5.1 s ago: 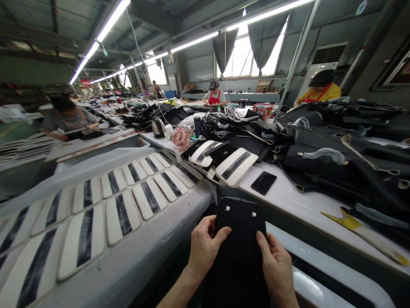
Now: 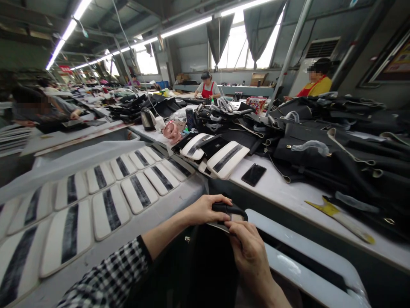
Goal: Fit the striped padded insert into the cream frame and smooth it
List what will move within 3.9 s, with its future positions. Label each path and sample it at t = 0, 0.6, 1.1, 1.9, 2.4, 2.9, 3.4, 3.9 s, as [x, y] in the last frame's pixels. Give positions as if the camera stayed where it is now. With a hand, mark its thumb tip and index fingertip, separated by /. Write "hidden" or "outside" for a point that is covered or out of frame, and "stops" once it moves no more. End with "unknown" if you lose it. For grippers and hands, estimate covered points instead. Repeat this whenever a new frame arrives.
black handbag with metal base studs: [215, 257] [223, 264] [218, 262] [215, 263] [217, 255] [211, 248] [211, 250] [210, 252]
left hand: [229, 218]/[233, 205] [234, 233]/[240, 217] [231, 238]/[237, 212] [223, 213]/[226, 205] [208, 205]/[219, 204] [210, 211]/[209, 201] [209, 224]/[199, 204] [212, 232]/[202, 205]
right hand: [235, 232]/[228, 233] outside [236, 267]/[219, 254] [242, 259]/[239, 246] [235, 235]/[237, 242] [228, 233]/[233, 231] [228, 229]/[238, 214] [236, 227]/[239, 225]

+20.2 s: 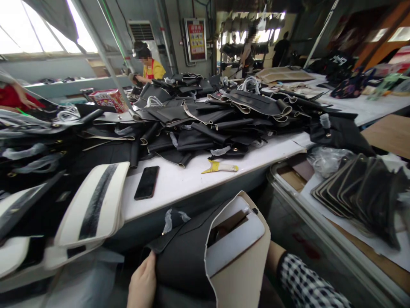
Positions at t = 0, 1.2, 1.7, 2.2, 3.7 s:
black bag shell with cream lining and wrapped handles: [208, 257] hidden hidden [211, 248] [209, 248]

